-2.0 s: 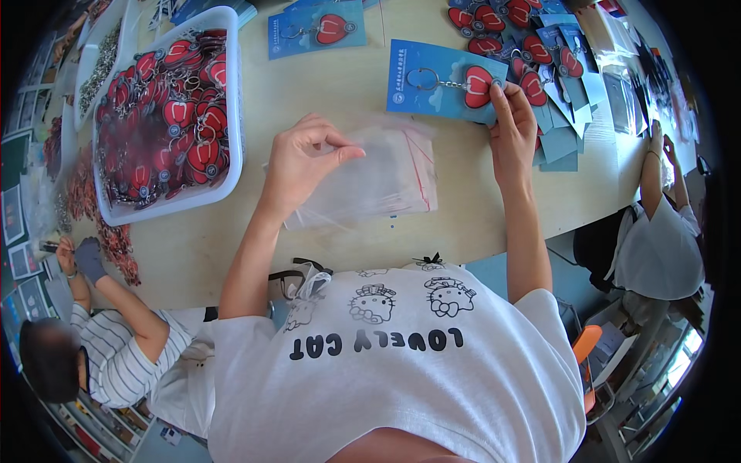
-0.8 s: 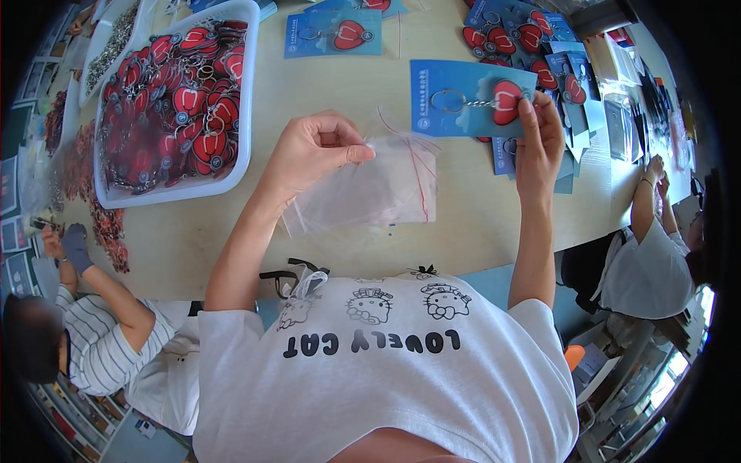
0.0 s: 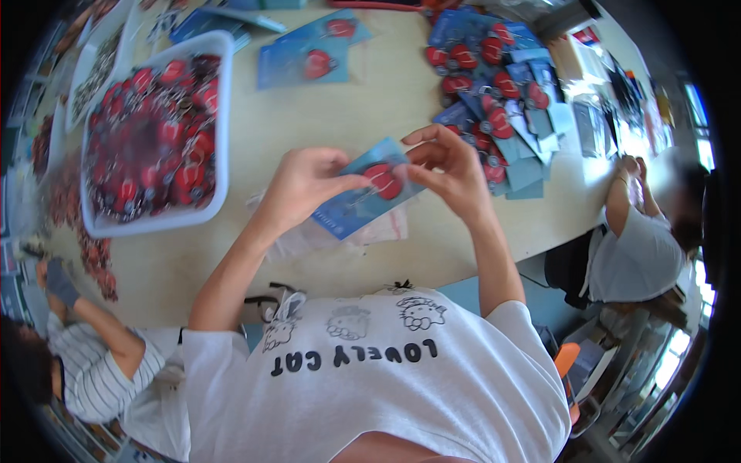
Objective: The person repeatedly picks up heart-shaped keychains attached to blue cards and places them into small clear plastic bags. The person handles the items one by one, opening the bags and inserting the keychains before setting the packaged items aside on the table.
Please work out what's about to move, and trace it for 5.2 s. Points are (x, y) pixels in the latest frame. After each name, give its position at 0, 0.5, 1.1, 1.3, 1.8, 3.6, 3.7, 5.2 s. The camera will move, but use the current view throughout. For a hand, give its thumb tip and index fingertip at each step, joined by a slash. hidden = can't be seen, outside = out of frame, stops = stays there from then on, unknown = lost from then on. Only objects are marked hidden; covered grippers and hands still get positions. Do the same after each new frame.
blue card with red heart keychain: (365, 189) (353, 214) (307, 80) (307, 80) (307, 80) (307, 80) (307, 80) hidden
clear plastic bag: (361, 192) (358, 212) (312, 79) (312, 79) (312, 79) (312, 79) (312, 79) hidden
blue card with red heart keychain: hidden hidden (533, 89) (544, 89) (570, 84) (410, 158) (412, 159) (307, 89)
clear plastic bag: hidden hidden hidden hidden hidden (336, 201) (336, 201) (311, 89)
left hand: (359, 183)/(354, 179) (372, 206)/(369, 199) (461, 50)/(453, 23) (553, 72)/(537, 49) (549, 50)/(540, 38) (349, 182)/(346, 178) (351, 182)/(348, 178) (508, 62)/(491, 54)
right hand: (400, 168)/(407, 156) (401, 206)/(400, 195) (527, 100)/(551, 97) (529, 113)/(552, 97) (575, 119)/(581, 110) (456, 128)/(448, 115) (456, 132)/(448, 119) (535, 125)/(559, 111)

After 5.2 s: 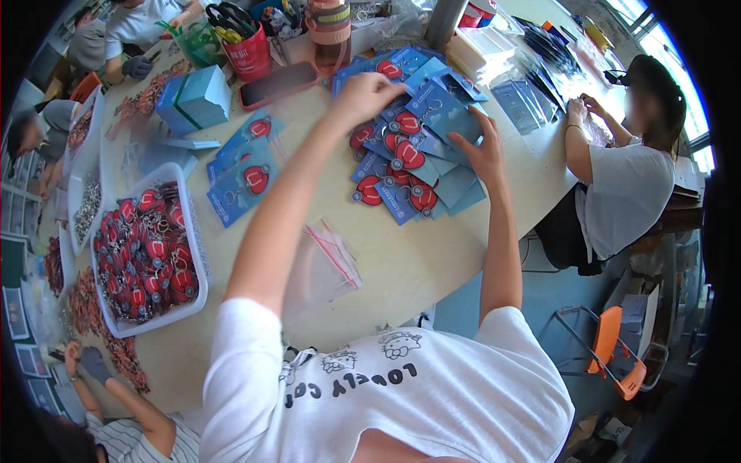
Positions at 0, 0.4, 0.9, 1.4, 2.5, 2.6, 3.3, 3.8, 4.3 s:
blue card with red heart keychain: (446, 113) (471, 81) (398, 79) (325, 173) (322, 209) (324, 213) (306, 277) (250, 194) (242, 201)
clear plastic bag: hidden hidden hidden (303, 272) (291, 268) (292, 266) (310, 274) (254, 193) (246, 200)
left hand: (403, 93)/(390, 92) (453, 65)/(442, 57) (378, 64)/(367, 59) (291, 247)/(269, 231) (290, 254)/(289, 252) (292, 252)/(290, 250) (318, 247)/(316, 243) (264, 173)/(256, 164) (426, 126)/(410, 119)
right hand: (456, 134)/(474, 109) (466, 118)/(468, 105) (428, 126)/(426, 116) (379, 172)/(384, 151) (363, 177)/(357, 163) (361, 181)/(355, 169) (342, 246)/(348, 241) (442, 161)/(445, 137) (456, 163)/(473, 147)

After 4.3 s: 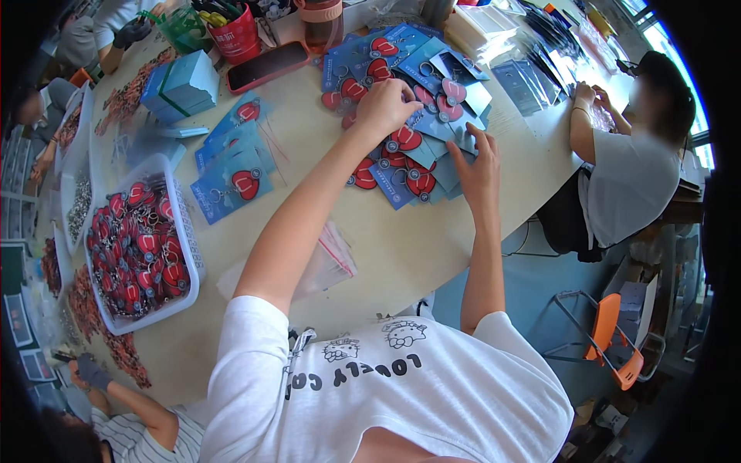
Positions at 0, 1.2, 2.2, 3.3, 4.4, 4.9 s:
blue card with red heart keychain: (440, 127) (369, 134) (346, 180) (339, 208) (280, 251) (238, 196)
clear plastic bag: hidden hidden (289, 263) (287, 260) (284, 250) (240, 196)
left hand: (420, 105)/(404, 98) (328, 136)/(318, 130) (275, 249)/(274, 237) (285, 237)/(287, 232) (293, 215)/(292, 212) (388, 106)/(374, 97)
right hand: (453, 143)/(470, 126) (421, 133)/(422, 133) (384, 170)/(382, 165) (370, 176)/(365, 166) (370, 209)/(372, 193) (422, 156)/(459, 115)

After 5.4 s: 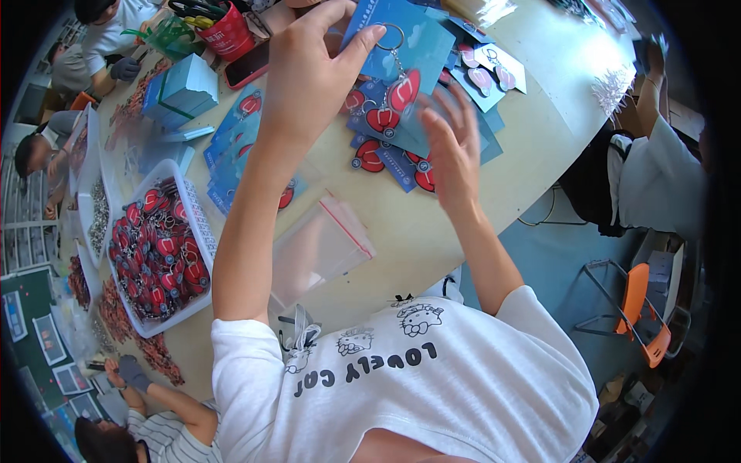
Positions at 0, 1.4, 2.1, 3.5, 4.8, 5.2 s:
blue card with red heart keychain: (396, 46) (274, 192) (271, 190) (252, 187) (327, 148) (348, 156)
left hand: (381, 34)/(372, 30) (272, 192)/(266, 186) (263, 194)/(257, 188) (241, 197)/(234, 189) (308, 239)/(293, 227) (291, 238)/(287, 230)
right hand: (421, 119)/(443, 85) (327, 173)/(328, 150) (316, 199)/(323, 171) (325, 190)/(315, 168) (374, 147)/(367, 149) (391, 150)/(385, 150)

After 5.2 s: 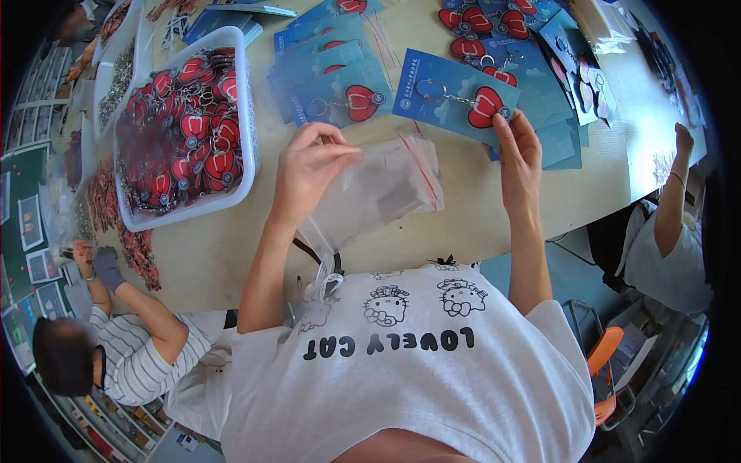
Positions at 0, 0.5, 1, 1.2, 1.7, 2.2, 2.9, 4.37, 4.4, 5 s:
blue card with red heart keychain: (455, 98) (439, 116) (442, 118) (430, 133) (390, 174) (359, 188) (327, 112) stops
clear plastic bag: (365, 185) (360, 181) (357, 178) (364, 179) (379, 182) (366, 187) (330, 111) stops
blue card with red heart keychain: hidden hidden (528, 83) (528, 83) (528, 83) (528, 83) (539, 81) (405, 66) (402, 69) (399, 88)
left hand: (354, 158)/(353, 148) (349, 148)/(351, 139) (358, 146)/(358, 141) (378, 150)/(375, 145) (389, 159)/(389, 149) (390, 148)/(388, 142) (518, 48)/(510, 33) (366, 51)/(350, 49) (366, 56)/(350, 53) (351, 115)/(328, 100)
right hand: (501, 115)/(491, 112) (496, 108)/(485, 96) (495, 110)/(486, 99) (475, 121)/(470, 109) (442, 148)/(448, 147) (447, 173)/(453, 155) (545, 99)/(563, 87) (437, 117)/(434, 115) (437, 116)/(437, 115) (450, 109)/(454, 87)

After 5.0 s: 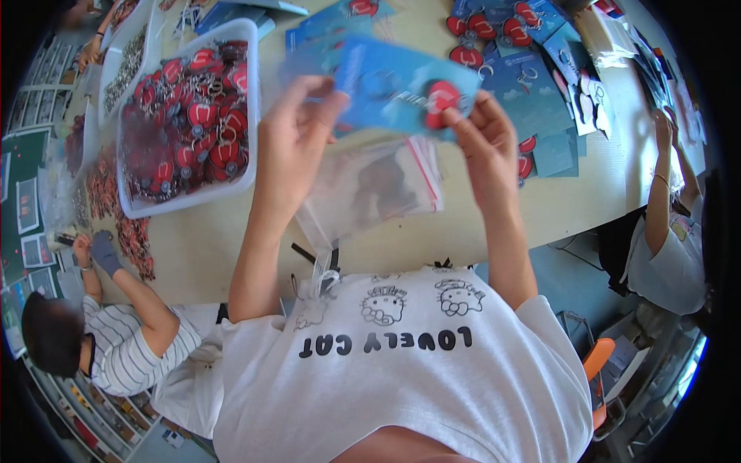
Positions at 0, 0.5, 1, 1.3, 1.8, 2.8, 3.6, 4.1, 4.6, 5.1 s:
blue card with red heart keychain: (405, 89) (453, 101) (447, 116) (435, 143) (398, 192) (331, 113) stops
clear plastic bag: (370, 185) (375, 188) (366, 191) (371, 190) (392, 196) (335, 112) stops
blue card with red heart keychain: hidden (537, 92) (537, 92) (537, 92) (537, 92) (517, 89) (461, 94) (419, 88) (466, 92) (468, 114)
clear plastic bag: hidden hidden hidden hidden hidden hidden (388, 187) (388, 187) (376, 186) (368, 190)
left hand: (358, 112)/(336, 97) (371, 171)/(357, 155) (371, 165)/(363, 160) (388, 166)/(382, 159) (401, 188)/(402, 177) (413, 51)/(408, 37) (434, 58)/(439, 54) (381, 77)/(386, 59) (368, 182)/(356, 171) (345, 170)/(346, 161)
right hand: (453, 112)/(458, 92) (486, 125)/(492, 111) (489, 122)/(489, 95) (479, 134)/(476, 101) (433, 167)/(434, 150) (524, 102)/(537, 91) (486, 116)/(493, 82) (459, 114)/(441, 106) (500, 127)/(494, 118) (508, 135)/(500, 122)

